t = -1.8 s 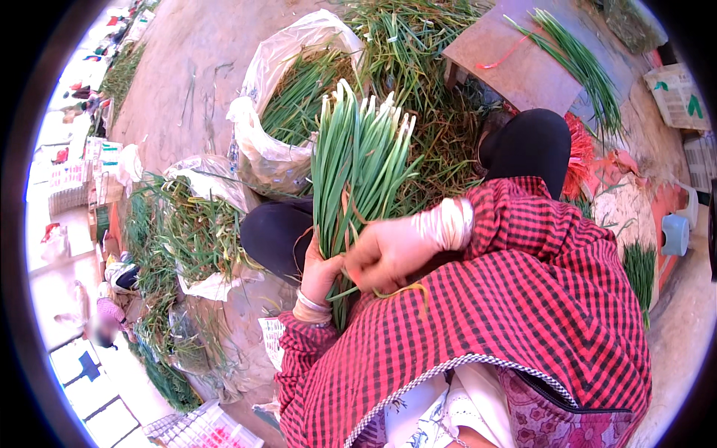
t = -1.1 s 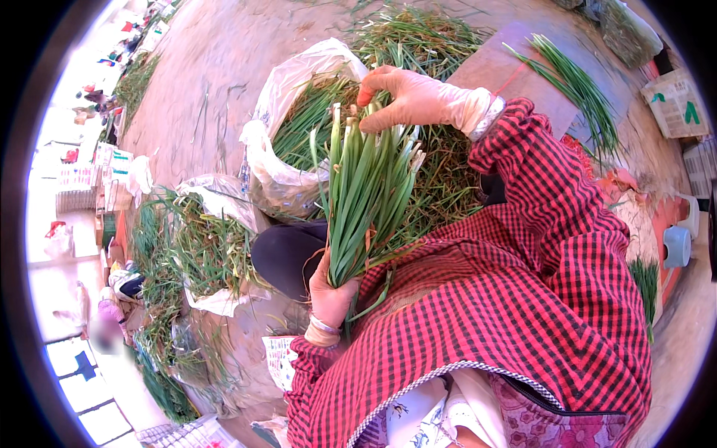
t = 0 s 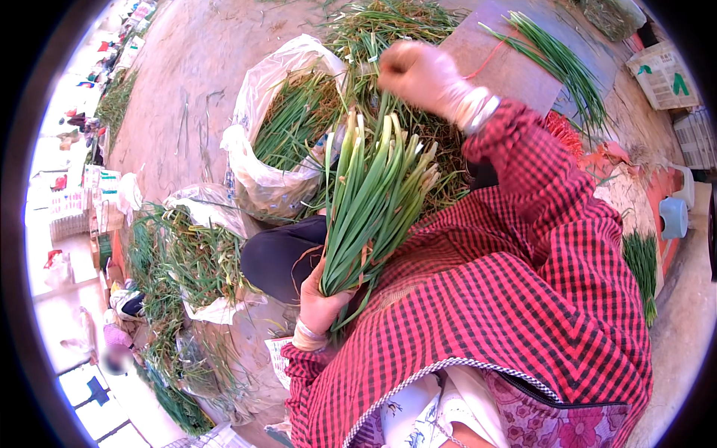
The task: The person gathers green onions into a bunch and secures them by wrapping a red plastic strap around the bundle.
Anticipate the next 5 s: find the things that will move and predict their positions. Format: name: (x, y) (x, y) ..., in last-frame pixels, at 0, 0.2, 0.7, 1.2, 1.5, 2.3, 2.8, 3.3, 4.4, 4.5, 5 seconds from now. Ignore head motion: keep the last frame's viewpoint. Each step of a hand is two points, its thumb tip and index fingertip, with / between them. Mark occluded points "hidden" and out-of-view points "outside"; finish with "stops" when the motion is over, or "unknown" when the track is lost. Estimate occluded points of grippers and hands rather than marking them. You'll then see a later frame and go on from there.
bunch of green onions: (365, 213) (365, 223) (378, 235) (377, 174) (341, 191) (326, 196) (322, 206) (313, 208) (317, 206) (319, 205) (335, 192)
left hand: (355, 288)/(348, 257) (352, 298)/(346, 269) (356, 304)/(348, 265) (361, 277)/(349, 241) (340, 262)/(330, 234) (337, 270)/(330, 253) (330, 289)/(330, 260) (319, 284)/(331, 256) (325, 273)/(334, 245) (331, 271)/(334, 244) (349, 262)/(351, 234)
right hand: (381, 80)/(386, 70) (428, 45)/(432, 21) (382, 153)/(381, 147) (337, 233)/(330, 229) (372, 311)/(358, 306) (387, 81)/(387, 88) (444, 34)/(438, 31) (357, 165)/(352, 108) (348, 157)/(337, 151) (356, 161)/(342, 162) (378, 119)/(371, 109)

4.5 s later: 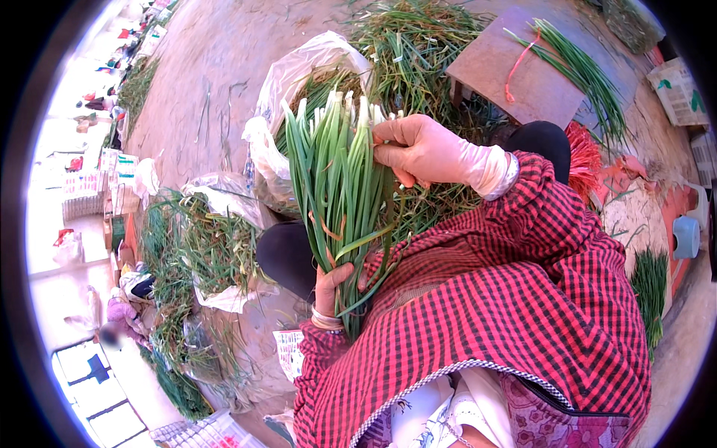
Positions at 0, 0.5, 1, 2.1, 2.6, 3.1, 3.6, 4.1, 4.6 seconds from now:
bunch of green onions: (339, 199) (357, 187) (355, 186) (332, 197) (352, 192) (326, 194) (349, 196) (356, 197) (347, 201)
left hand: (347, 266)/(351, 239) (366, 258)/(369, 230) (357, 241)/(365, 219) (326, 266)/(354, 262) (334, 247)/(365, 243) (310, 266)/(344, 261) (313, 272)/(345, 265) (314, 271)/(341, 266) (315, 271)/(339, 268)
right hand: (380, 157)/(366, 158) (404, 118)/(397, 107) (397, 111)/(393, 109) (376, 167)/(376, 173) (387, 302)/(398, 291) (449, 107)/(442, 117) (367, 87)/(377, 110) (387, 103)/(392, 108) (390, 91)/(374, 79)

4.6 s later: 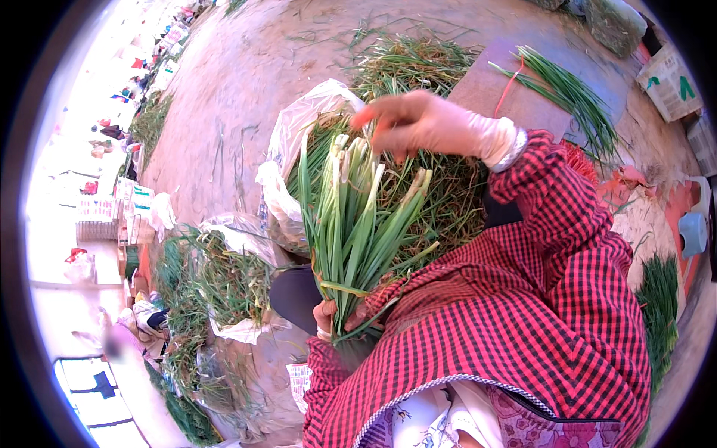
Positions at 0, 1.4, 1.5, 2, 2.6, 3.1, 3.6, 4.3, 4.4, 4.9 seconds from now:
bunch of green onions: (351, 241) (354, 243) (357, 245) (358, 244) (330, 244) (334, 235) (337, 203) (445, 142) (439, 147) (437, 158)
left hand: (323, 304)/(345, 301) (331, 306)/(347, 309) (330, 305)/(346, 309) (329, 305)/(344, 311) (320, 296)/(344, 289) (342, 292)/(350, 268) (366, 243)/(354, 224) (331, 163)/(324, 145) (329, 142)/(314, 117) (324, 130)/(307, 108)
right hand: (376, 144)/(364, 134) (380, 119)/(379, 102) (364, 169)/(364, 151) (361, 135)/(360, 133) (419, 158)/(409, 138) (418, 318)/(416, 310) (361, 236)/(344, 189) (466, 174)/(442, 157) (462, 192)/(435, 172) (466, 199)/(435, 180)

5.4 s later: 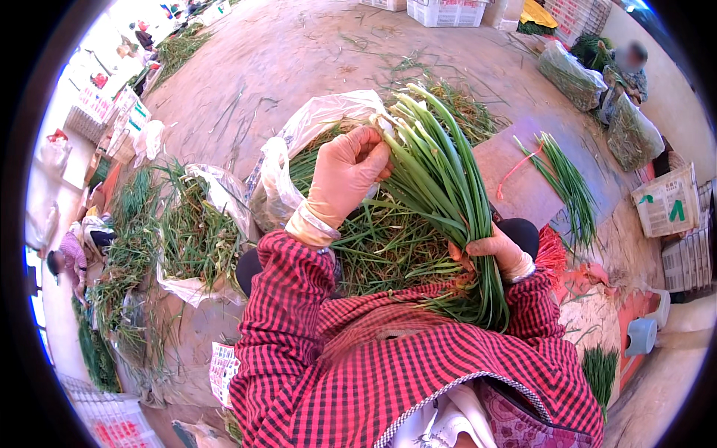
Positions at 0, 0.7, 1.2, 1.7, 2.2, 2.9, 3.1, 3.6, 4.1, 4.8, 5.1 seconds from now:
bunch of green onions: (457, 202) (482, 200) (478, 201) (445, 191) (390, 236) (415, 259) (417, 252) (409, 251) (410, 257) stops
left hand: (389, 146)/(393, 144) (198, 158)/(198, 163) (367, 142)/(362, 122) (388, 179)/(395, 135) (343, 182)/(376, 152) (377, 187)/(391, 173) (379, 176)/(389, 164) (370, 192)/(394, 158) (380, 198)/(393, 170) (367, 193)/(395, 165) (355, 196)/(383, 169)
right hand: (473, 250)/(449, 229) (497, 246)/(474, 217) (495, 247)/(468, 221) (445, 240)/(450, 197) (420, 280)/(416, 252) (372, 213)/(360, 152) (391, 216)/(393, 165) (412, 215)/(397, 227) (408, 224)/(399, 212) (401, 229)/(393, 213) (391, 214)/(392, 210)

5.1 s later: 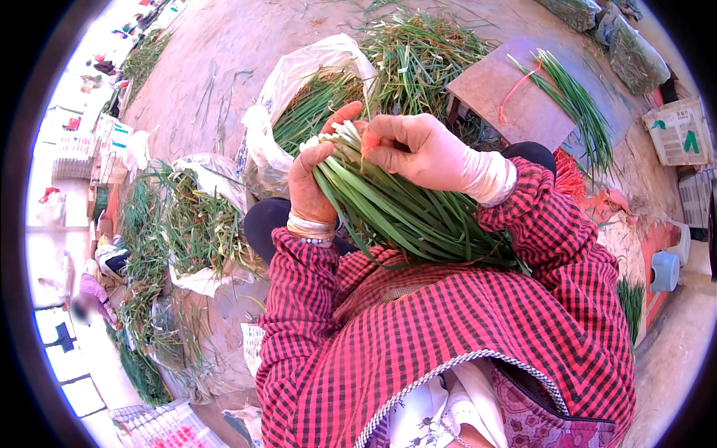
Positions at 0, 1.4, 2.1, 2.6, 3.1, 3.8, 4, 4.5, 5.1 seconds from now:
bunch of green onions: (401, 207) (416, 210) (400, 189) (278, 137) (318, 115) (287, 123) (296, 128) (319, 149) (354, 118)
left hand: (322, 145)/(355, 108) (345, 150)/(351, 131) (314, 119)/(323, 111) (157, 156)/(172, 141) (195, 132)/(214, 122) (182, 160)/(195, 149) (181, 161)/(192, 148) (234, 110)/(250, 103) (288, 79)/(286, 59)
right hand: (370, 156)/(371, 151) (445, 102)/(435, 97) (423, 91)/(421, 76) (463, 114)/(465, 111) (355, 151)/(366, 145) (354, 170)/(333, 158) (416, 159)/(415, 153) (317, 117)/(317, 45) (339, 149)/(339, 96)

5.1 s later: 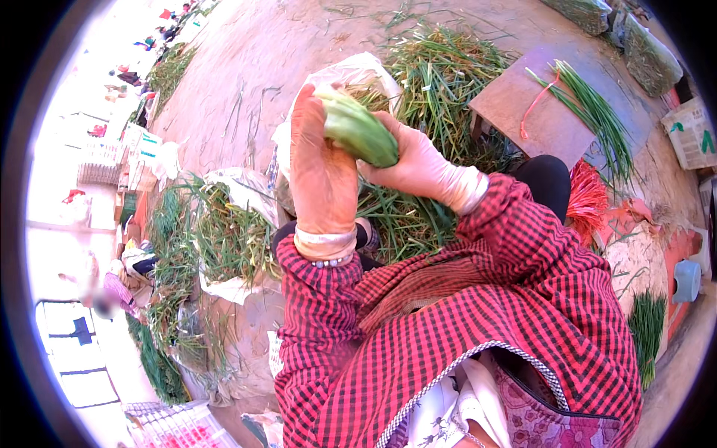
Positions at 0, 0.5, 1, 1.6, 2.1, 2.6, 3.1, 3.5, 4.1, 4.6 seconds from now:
bunch of green onions: (375, 146) (396, 200) (390, 196) (330, 151) (372, 205) (369, 215) (344, 187) (302, 165) (320, 172) (333, 173)
left hand: (312, 113)/(308, 92) (337, 139)/(355, 107) (345, 125)/(345, 115) (256, 75)/(267, 70) (292, 116)/(310, 121) (303, 120)/(316, 119) (249, 122)/(260, 118) (187, 188)/(202, 174) (209, 204)/(222, 187) (219, 191)/(233, 176)
right hand: (363, 174)/(360, 123) (380, 188)/(372, 193) (369, 160)/(376, 149) (366, 154)/(357, 115) (390, 157)/(379, 139) (370, 196)/(366, 181) (400, 193)/(401, 201) (447, 149)/(446, 136) (445, 175)/(430, 163) (380, 145)/(377, 141)

